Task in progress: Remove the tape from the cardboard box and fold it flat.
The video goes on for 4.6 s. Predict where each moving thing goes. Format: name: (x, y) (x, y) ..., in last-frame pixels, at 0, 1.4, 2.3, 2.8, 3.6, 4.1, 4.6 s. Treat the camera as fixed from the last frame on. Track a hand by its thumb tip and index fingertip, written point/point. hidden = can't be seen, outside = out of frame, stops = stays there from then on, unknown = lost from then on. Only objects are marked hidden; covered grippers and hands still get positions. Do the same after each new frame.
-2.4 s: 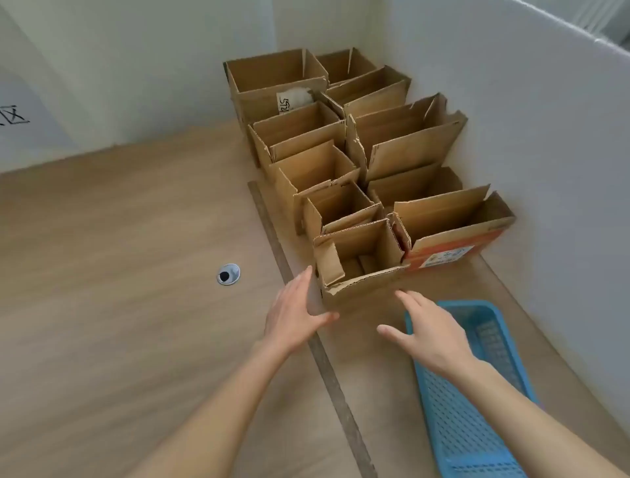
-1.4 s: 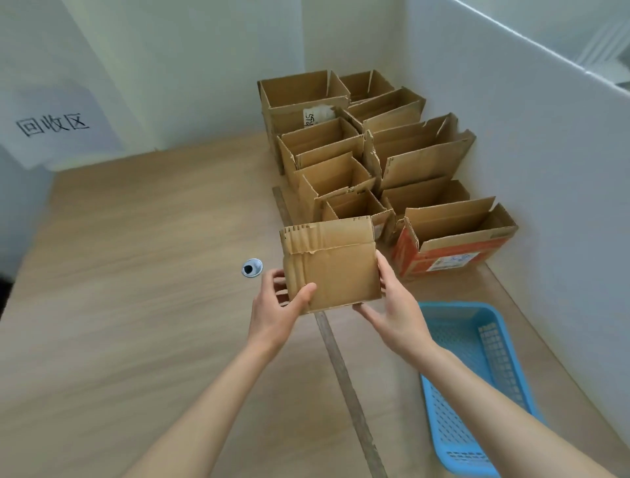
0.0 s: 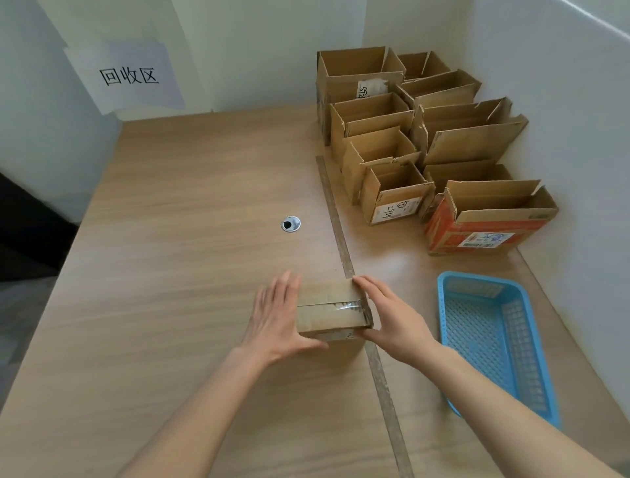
crumpled strip of clear tape: (348, 306) (362, 306) (357, 302) stops
left hand: (329, 341)/(298, 271) (353, 330)/(336, 280) (339, 333)/(328, 279) (335, 332)/(328, 278) stops
right hand: (354, 331)/(355, 274) (368, 328)/(370, 325) (350, 320)/(367, 311) (360, 312)/(360, 311) (359, 313)/(359, 312) (357, 317)/(356, 306) (350, 315)/(362, 304)

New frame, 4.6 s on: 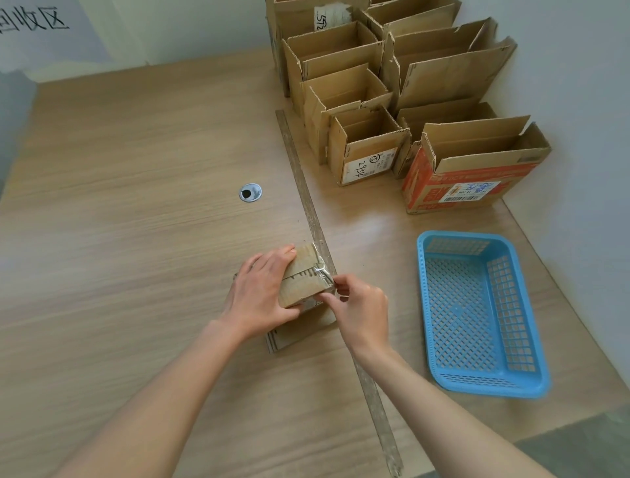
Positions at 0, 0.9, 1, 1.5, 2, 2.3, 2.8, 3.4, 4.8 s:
small brown cardboard box: (292, 295) (293, 295) (293, 294) (293, 294) (293, 293) (293, 293) (293, 293) (293, 293) (284, 276)
left hand: (302, 311)/(293, 250) (301, 310)/(293, 251) (302, 311)/(294, 250) (301, 309)/(294, 250) (302, 308)/(294, 250) (303, 310)/(294, 250) (302, 310)/(293, 250) (304, 309)/(293, 249) (297, 300)/(305, 241)
right hand: (320, 292)/(333, 277) (321, 295)/(334, 285) (328, 294)/(335, 284) (323, 295)/(334, 284) (322, 297)/(336, 285) (317, 302)/(340, 283) (321, 296)/(325, 296) (332, 298)/(336, 302) (326, 289)/(327, 274)

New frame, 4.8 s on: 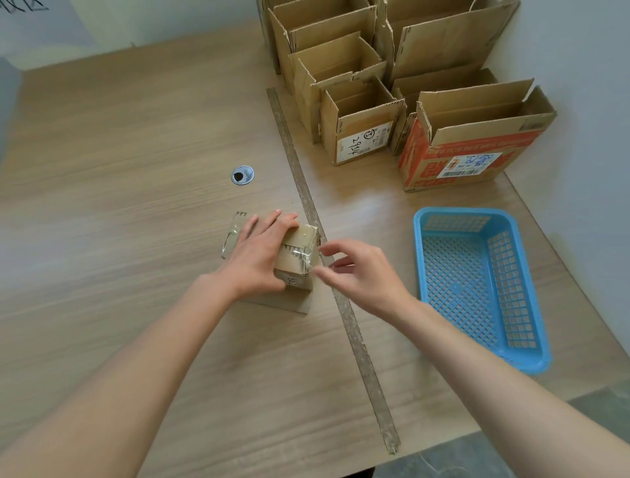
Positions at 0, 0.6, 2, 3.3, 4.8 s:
small brown cardboard box: (276, 258) (273, 261) (278, 268) (281, 276) (283, 285)
crumpled strip of clear tape: (315, 256) (325, 238) (436, 298) hidden (431, 278)
left hand: (291, 282)/(296, 222) (308, 288)/(303, 231) (317, 286)/(307, 246) (330, 294)/(311, 250) (328, 323)/(315, 249)
right hand: (317, 269)/(319, 254) (333, 235)/(330, 234) (444, 299)/(447, 302) (408, 270)/(403, 261) (335, 261)/(337, 263)

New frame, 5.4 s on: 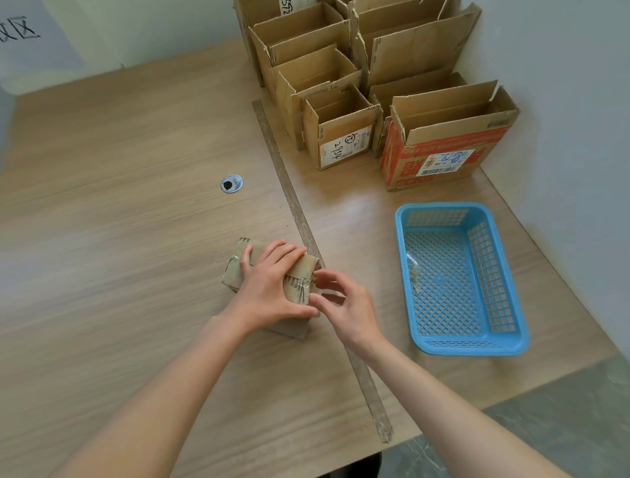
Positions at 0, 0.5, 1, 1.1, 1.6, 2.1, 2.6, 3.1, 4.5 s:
left hand: (321, 310)/(305, 246) (321, 314)/(306, 248) (319, 305)/(306, 251) (320, 309)/(307, 251) (316, 310)/(307, 252) (312, 301)/(305, 252) (319, 316)/(310, 253) (317, 321)/(312, 253) (315, 321)/(313, 256)
right hand: (310, 297)/(314, 275) (306, 299)/(317, 275) (310, 282)/(316, 280) (324, 284)/(325, 287) (307, 297)/(318, 284) (313, 281)/(316, 292) (322, 280)/(326, 282) (325, 289)/(324, 290) (337, 303)/(343, 302)

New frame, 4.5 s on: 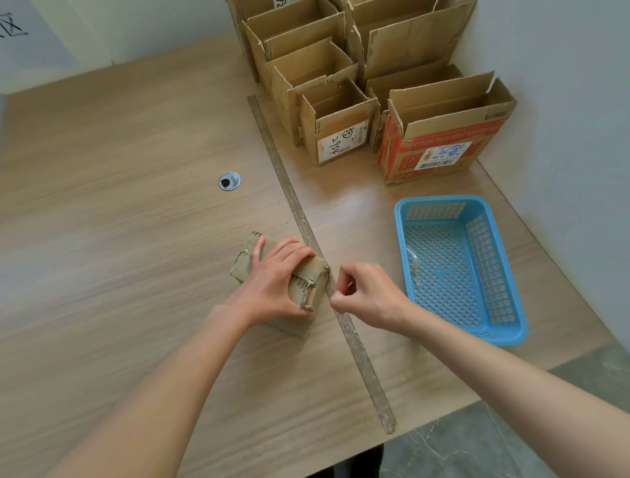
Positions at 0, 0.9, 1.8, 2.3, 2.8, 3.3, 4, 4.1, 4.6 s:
small brown cardboard box: (281, 281) (282, 281) (283, 282) (283, 284) (309, 292) (338, 290) stops
crumpled strip of clear tape: (413, 264) (413, 264) (413, 264) (444, 271) (440, 282) (447, 293) (450, 293) (452, 292) (454, 284)
left hand: (317, 316)/(314, 252) (309, 321)/(312, 250) (313, 321)/(314, 251) (313, 322)/(313, 253) (340, 329)/(336, 258) (371, 326)/(368, 252) stops
right hand: (339, 298)/(345, 297) (378, 277)/(388, 279) (448, 289)/(428, 267) (449, 293)/(425, 292) (440, 291)/(441, 291) (450, 299)/(439, 286) (471, 297)/(443, 293) (465, 289)/(449, 288) (471, 283)/(440, 255)

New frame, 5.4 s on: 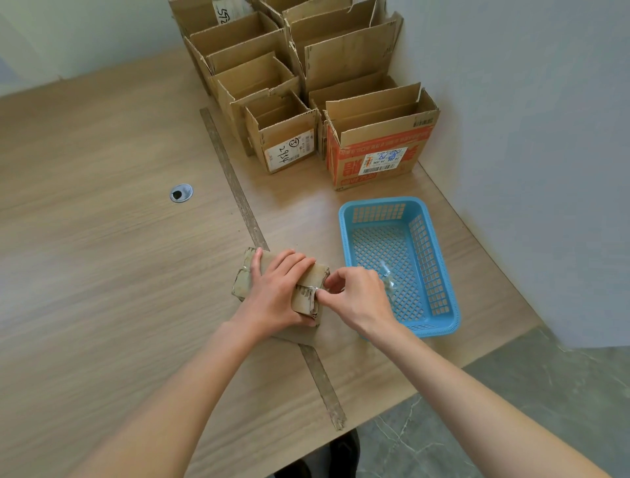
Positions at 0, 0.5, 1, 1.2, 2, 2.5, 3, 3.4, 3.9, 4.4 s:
small brown cardboard box: (283, 293) (282, 292) (283, 296) (280, 298) (276, 281) (281, 297) (275, 300) (263, 302) stops
left hand: (314, 324)/(309, 258) (315, 323)/(308, 258) (306, 335)/(313, 267) (307, 334)/(311, 267) (277, 316)/(296, 266) (291, 327)/(275, 269) (277, 315)/(281, 263) (297, 326)/(271, 261) (264, 331)/(265, 263) (284, 326)/(270, 265)
right hand: (319, 290)/(326, 290) (326, 292)/(326, 290) (324, 311)/(332, 300) (312, 309)/(323, 300) (308, 297)/(309, 296) (303, 309)/(301, 305) (302, 266)/(291, 259) (271, 313)/(276, 293) (307, 290)/(285, 284) (307, 285)/(313, 287)

